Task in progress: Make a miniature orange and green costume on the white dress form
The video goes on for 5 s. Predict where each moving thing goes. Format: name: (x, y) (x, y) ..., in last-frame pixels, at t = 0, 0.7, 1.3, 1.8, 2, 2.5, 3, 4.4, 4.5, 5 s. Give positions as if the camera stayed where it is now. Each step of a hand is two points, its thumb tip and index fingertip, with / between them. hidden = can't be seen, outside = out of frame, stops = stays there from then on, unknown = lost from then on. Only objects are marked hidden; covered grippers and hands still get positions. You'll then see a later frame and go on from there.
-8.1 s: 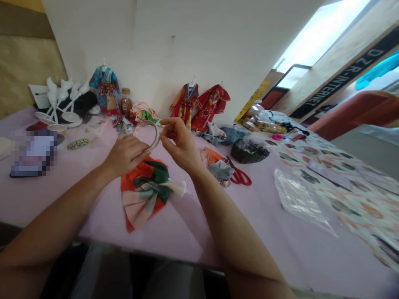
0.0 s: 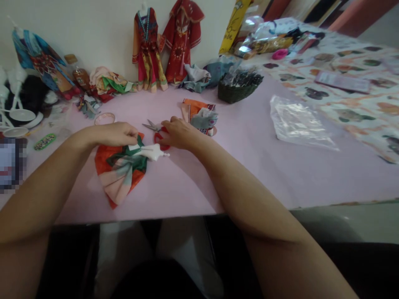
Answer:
small piece of white tape: (140, 141) (136, 141) (138, 116) (145, 126) (138, 134) (133, 148) stops
left hand: (136, 143)/(130, 147) (136, 136)/(128, 140) (130, 120)/(135, 121) (131, 124)/(135, 124) (132, 132)/(131, 133) (127, 146)/(126, 147) stops
right hand: (159, 140)/(162, 128) (162, 136)/(164, 128) (140, 126)/(145, 124) (146, 132)/(149, 131) (143, 138)/(147, 138) (143, 130)/(140, 127) (144, 131)/(142, 129) (145, 135)/(141, 133) (145, 134)/(141, 133) (141, 139)/(139, 138)

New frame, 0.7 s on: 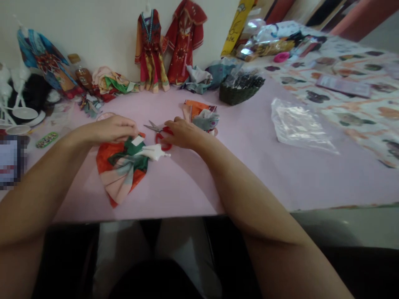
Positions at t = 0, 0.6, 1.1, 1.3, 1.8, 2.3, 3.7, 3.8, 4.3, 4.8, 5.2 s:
small piece of white tape: (137, 141) (139, 116) (146, 126) (139, 134) (134, 148) (134, 145) (134, 144) (135, 145) (135, 146) (133, 146) (129, 143)
left hand: (137, 135)/(129, 140) (132, 120)/(137, 121) (133, 124)/(136, 124) (134, 132)/(132, 133) (129, 145)/(127, 146) (130, 145)/(127, 145) (130, 144)/(128, 145) (131, 145)/(128, 145) (130, 146)/(128, 147) (127, 144)/(126, 148) (127, 142)/(123, 148)
right hand: (163, 137)/(165, 129) (142, 126)/(147, 124) (147, 132)/(150, 131) (145, 138)/(148, 137) (145, 130)/(142, 127) (146, 131)/(143, 129) (146, 134)/(142, 133) (146, 134)/(142, 133) (142, 139)/(140, 138) (137, 146)/(141, 141) (139, 147)/(128, 148)

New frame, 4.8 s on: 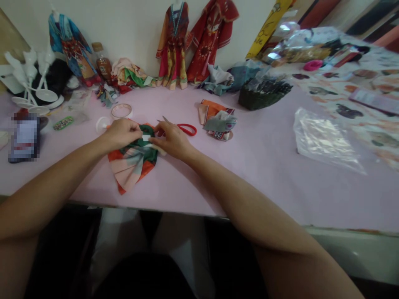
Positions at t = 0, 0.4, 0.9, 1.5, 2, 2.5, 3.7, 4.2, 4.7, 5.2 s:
right hand: (150, 139)/(154, 135) (152, 140)/(141, 139) (152, 145)/(144, 144) (155, 139)/(144, 137) (155, 140)/(146, 137) (156, 140)/(150, 140) (154, 142)/(150, 142) (156, 145)/(154, 149) (156, 144)/(146, 136) (156, 142)/(148, 138)

